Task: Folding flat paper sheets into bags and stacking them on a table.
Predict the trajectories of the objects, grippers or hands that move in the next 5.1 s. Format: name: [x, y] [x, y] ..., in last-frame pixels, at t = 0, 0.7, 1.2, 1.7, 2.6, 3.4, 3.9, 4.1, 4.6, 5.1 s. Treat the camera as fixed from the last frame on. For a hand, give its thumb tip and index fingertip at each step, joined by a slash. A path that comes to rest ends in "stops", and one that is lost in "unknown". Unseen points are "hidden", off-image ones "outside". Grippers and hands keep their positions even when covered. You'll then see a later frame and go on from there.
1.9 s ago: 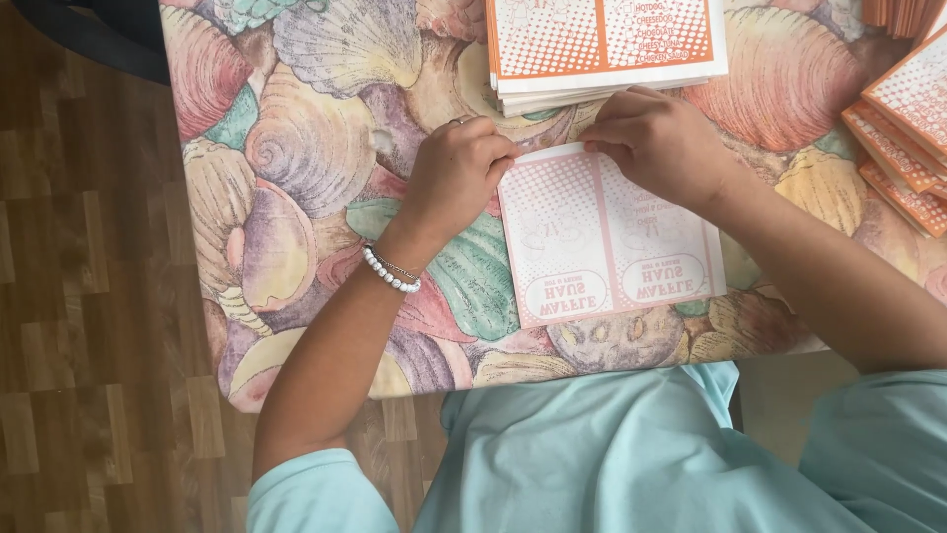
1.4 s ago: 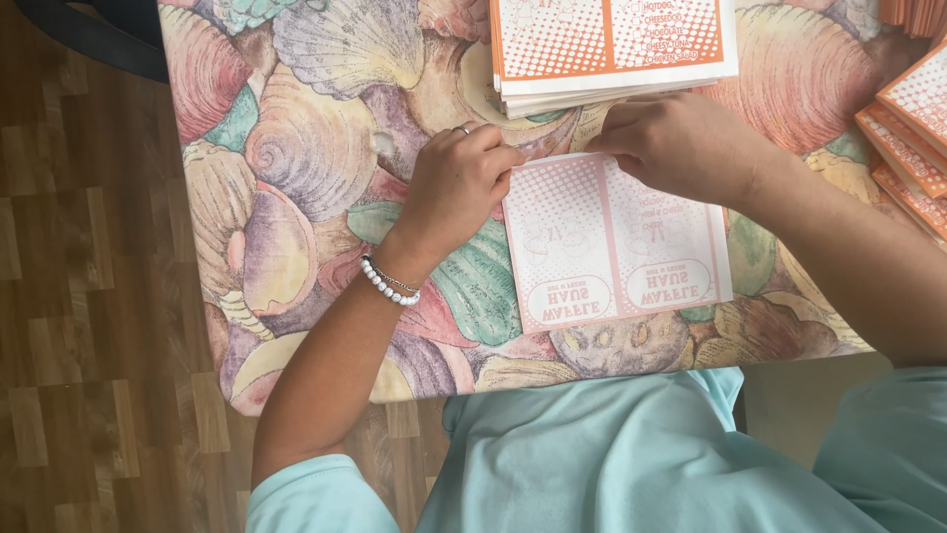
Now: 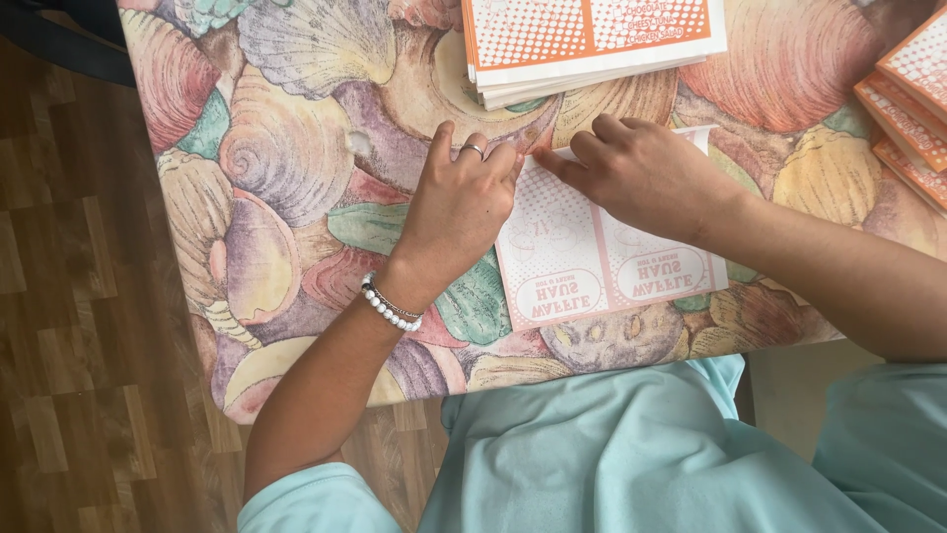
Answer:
left hand: [518, 169]/[501, 180] [488, 188]/[495, 182] [517, 209]/[527, 163] [532, 204]/[542, 163] [544, 201]/[572, 158] [574, 189]/[593, 162] [575, 188]/[615, 148] [574, 188]/[614, 147] [572, 183]/[618, 143] [500, 204]/[532, 172]
right hand: [586, 167]/[557, 159] [596, 175]/[554, 167] [593, 175]/[583, 170] [606, 171]/[587, 166] [663, 153]/[643, 148] [663, 148]/[647, 146] [679, 146]/[659, 145] [676, 142]/[671, 148] [726, 133]/[698, 121] [706, 152]/[689, 151]

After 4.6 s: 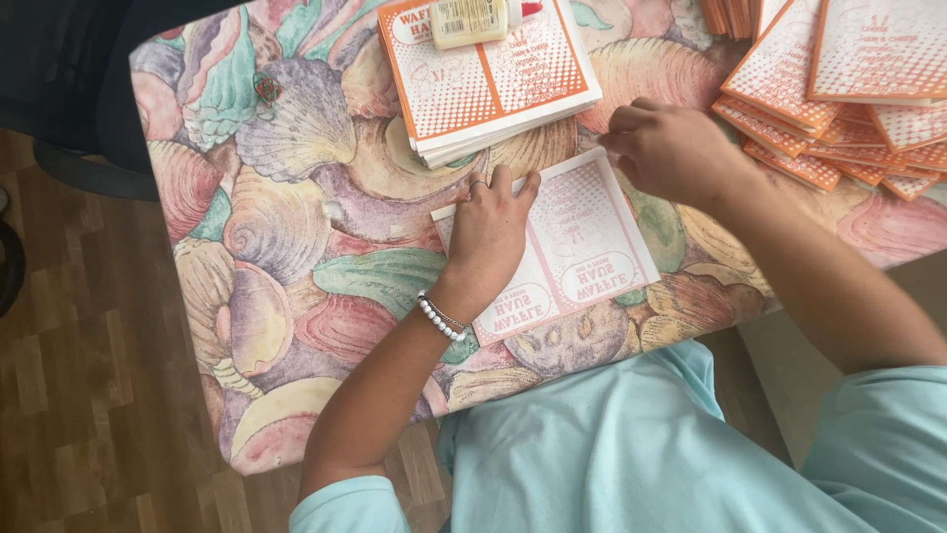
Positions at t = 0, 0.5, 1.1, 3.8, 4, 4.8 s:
orange and white Waffle Haus paper sheet: [545, 247] [538, 251] [534, 253] [573, 143] [542, 155] [507, 171]
left hand: [502, 210]/[531, 174] [444, 234]/[466, 205] [446, 232]/[459, 203] [504, 176]/[494, 181] [480, 177]/[469, 188] [481, 194]/[459, 228]
right hand: [614, 154]/[592, 149] [602, 170]/[591, 172] [573, 181]/[566, 184] unknown

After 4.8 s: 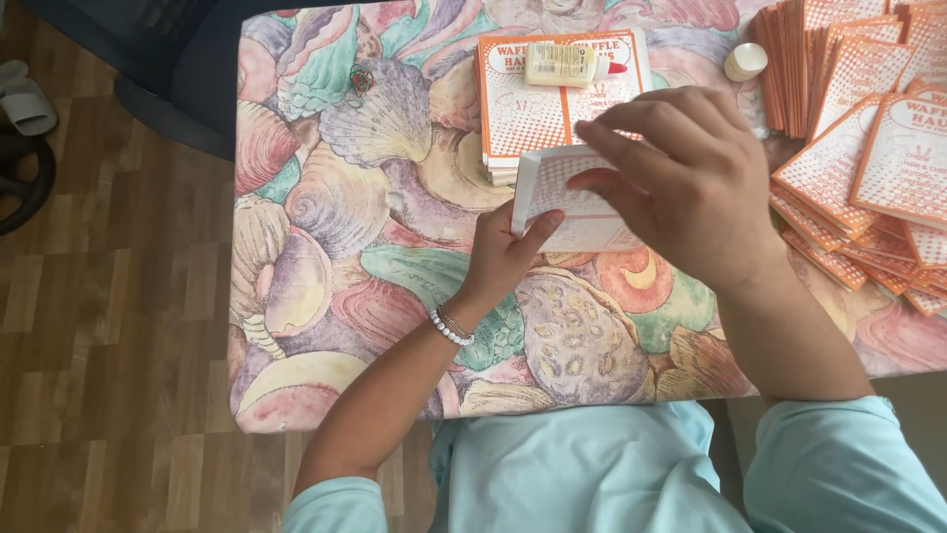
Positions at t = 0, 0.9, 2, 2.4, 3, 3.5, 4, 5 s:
orange and white Waffle Haus paper sheet: [599, 200] [625, 198] [574, 293] stops
left hand: [559, 216]/[527, 243] [564, 231]/[560, 247] [511, 261]/[495, 236] [510, 262]/[498, 228] [510, 263]/[502, 218] [508, 264]/[498, 217] [509, 264]/[502, 219] [509, 262]/[527, 221]
right hand: [567, 169]/[583, 129] [543, 139]/[541, 148] [510, 222]/[507, 216] [528, 231]/[528, 232] [539, 234]/[547, 236] [535, 234]/[536, 233] [532, 233]/[526, 229] [614, 222]/[604, 224]

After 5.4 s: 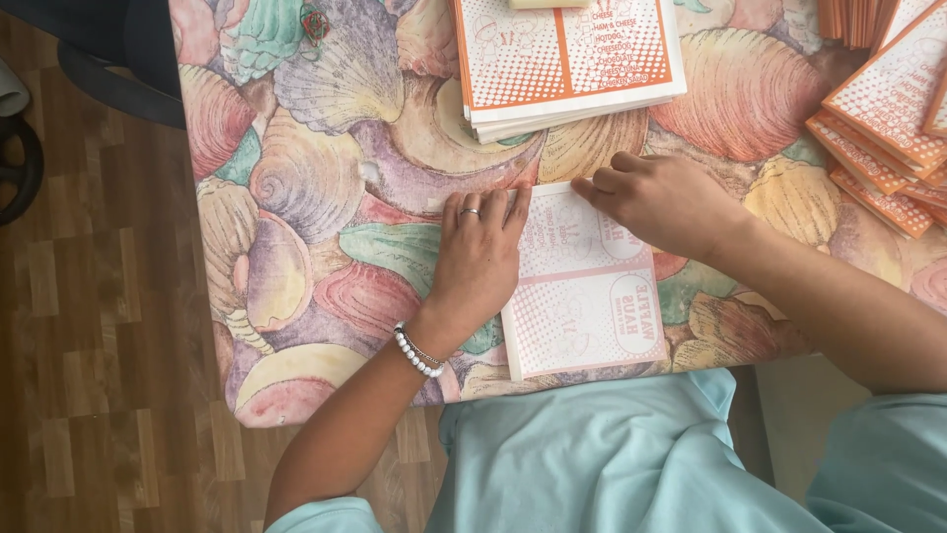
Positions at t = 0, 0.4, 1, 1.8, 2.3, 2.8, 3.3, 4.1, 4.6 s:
orange and white Waffle Haus paper sheet: [580, 275] [579, 276] [578, 277] [581, 278] [585, 276] [580, 278] [582, 275] [641, 172] [605, 206]
left hand: [499, 240]/[525, 187] [501, 237]/[529, 191] [514, 225]/[538, 196] [531, 221]/[558, 190] [532, 224]/[550, 191] [522, 222]/[546, 198] [550, 223]/[539, 185] [543, 176]/[546, 163] [513, 150]/[517, 147]
right hand: [606, 201]/[595, 194] [604, 204]/[575, 189] [616, 198]/[609, 194] [646, 199]/[648, 192] [596, 202]/[593, 204] [588, 203]/[585, 204] [641, 191]/[640, 189] [660, 167]/[681, 138] [671, 189]/[670, 170]

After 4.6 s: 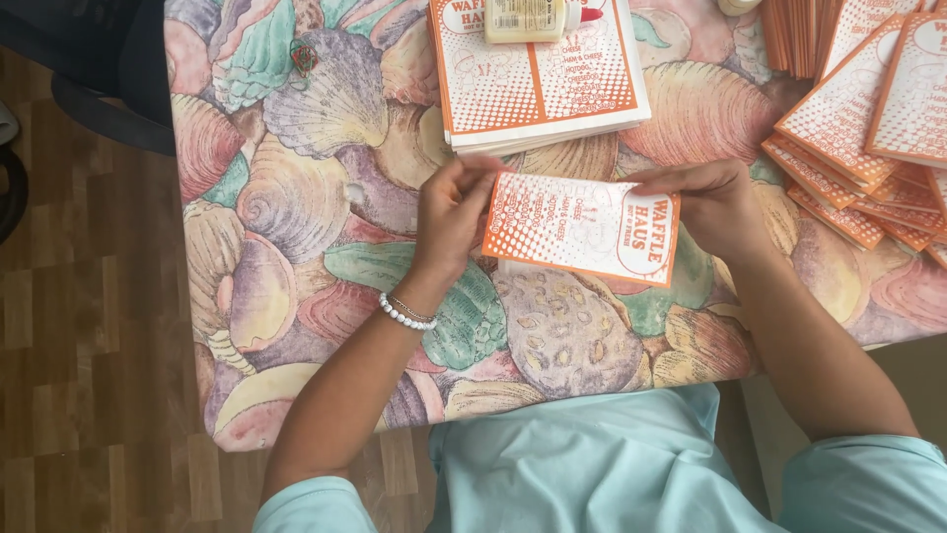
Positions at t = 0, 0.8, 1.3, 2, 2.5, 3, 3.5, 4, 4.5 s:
orange and white Waffle Haus paper sheet: [580, 225] [569, 176] [607, 178] [588, 189] [540, 184] [538, 186] [561, 180] [556, 196] [577, 206]
left hand: [491, 173]/[495, 171] [583, 180]/[545, 78] [569, 179]/[552, 119] [557, 169]/[557, 152] [529, 148]/[539, 141] [508, 144]/[511, 133] [522, 148]/[517, 141] [521, 157]/[517, 142] [534, 152]/[526, 145]
right hand: [641, 208]/[638, 190] [572, 181]/[586, 77] [581, 184]/[599, 147] [594, 183]/[617, 165] [579, 203]/[598, 182] [599, 223]/[617, 159] [627, 183]/[636, 167] [653, 172]/[649, 152] [623, 119]/[643, 102]

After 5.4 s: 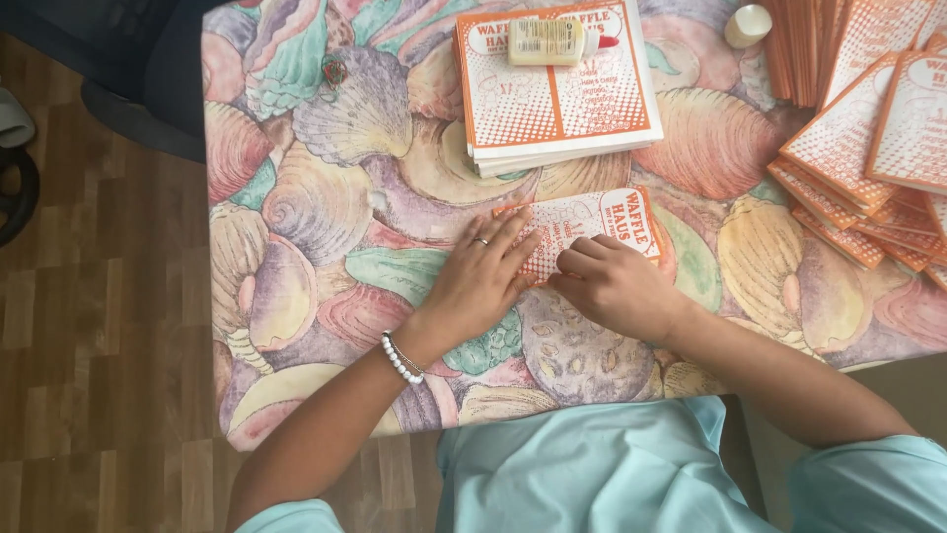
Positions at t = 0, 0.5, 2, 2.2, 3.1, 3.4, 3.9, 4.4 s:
left hand: [541, 274]/[542, 237] [534, 276]/[541, 228] [530, 280]/[540, 224] [530, 278]/[540, 223] [533, 280]/[536, 218] [534, 282]/[535, 218] [537, 282]/[549, 225] [523, 278]/[532, 229]
right hand: [555, 283]/[561, 285] [585, 279]/[582, 279] [568, 231]/[549, 213] [564, 221]/[551, 212] [630, 264]/[615, 257] [568, 222]/[545, 196] [624, 264]/[605, 254] [600, 269]/[579, 253]

